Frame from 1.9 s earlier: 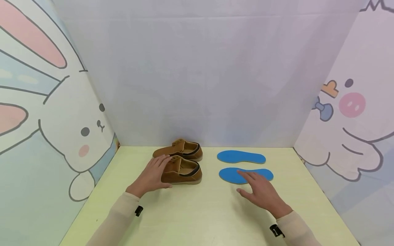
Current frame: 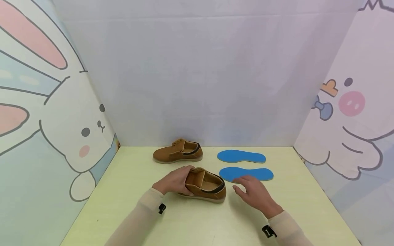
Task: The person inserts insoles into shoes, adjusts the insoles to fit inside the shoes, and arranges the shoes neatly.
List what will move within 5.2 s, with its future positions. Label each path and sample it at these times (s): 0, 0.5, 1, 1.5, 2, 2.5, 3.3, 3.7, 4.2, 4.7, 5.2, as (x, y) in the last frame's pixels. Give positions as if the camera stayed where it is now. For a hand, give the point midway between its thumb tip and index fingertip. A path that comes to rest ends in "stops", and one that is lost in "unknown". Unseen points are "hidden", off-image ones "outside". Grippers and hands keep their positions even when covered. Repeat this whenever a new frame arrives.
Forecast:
left hand: (194, 185) (196, 184) (197, 177) (197, 190) (199, 199) (199, 199) (204, 194) (196, 192) (193, 189) (196, 193) (193, 190)
right hand: (234, 188) (230, 189) (216, 177) (205, 174) (207, 172) (211, 176) stops

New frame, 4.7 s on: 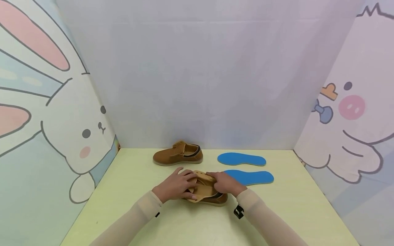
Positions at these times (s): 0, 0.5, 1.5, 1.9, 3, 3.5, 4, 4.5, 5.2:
blue insole: (247, 178) (247, 178) (247, 178) (247, 178) (244, 179) (245, 179) (246, 179) (246, 178) (235, 174)
right hand: (211, 182) (212, 180) (211, 179) (208, 177) (238, 177) (243, 181) (246, 184) (246, 182) (240, 177)

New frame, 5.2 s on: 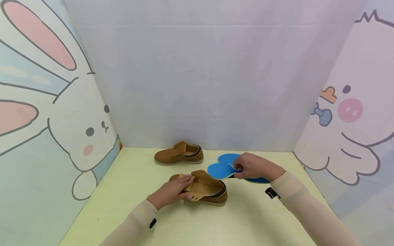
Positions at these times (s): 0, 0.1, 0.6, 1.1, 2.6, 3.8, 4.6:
blue insole: (235, 173) (232, 176) (223, 183) (215, 183) (201, 185) (196, 187) (194, 188)
right hand: (239, 177) (236, 179) (229, 183) (219, 186) (205, 189) (198, 189) (196, 190)

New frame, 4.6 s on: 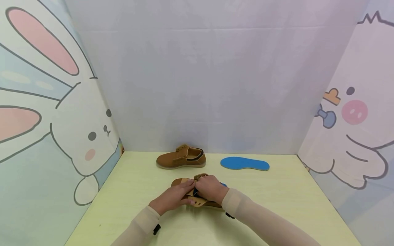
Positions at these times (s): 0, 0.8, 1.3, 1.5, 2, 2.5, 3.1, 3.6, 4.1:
right hand: (199, 194) (196, 195) (195, 195) (195, 195) (198, 196) (201, 200) (200, 203) (208, 203) (212, 202)

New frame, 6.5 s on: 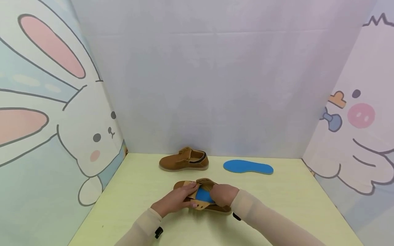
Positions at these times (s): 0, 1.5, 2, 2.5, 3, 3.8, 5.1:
blue insole: (206, 196) (205, 195) (205, 196) (203, 195) (201, 195) (215, 198) (215, 198)

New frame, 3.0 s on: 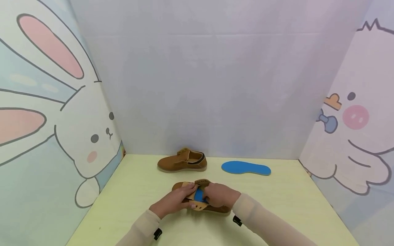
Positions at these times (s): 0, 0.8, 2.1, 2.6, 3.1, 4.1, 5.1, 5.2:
blue insole: (201, 195) (214, 198) stops
left hand: (196, 199) (191, 191) (199, 199) (200, 193) (202, 194) stops
right hand: (205, 202) (207, 183) (209, 183) (211, 190) (207, 195) (213, 195) (235, 184) (237, 184)

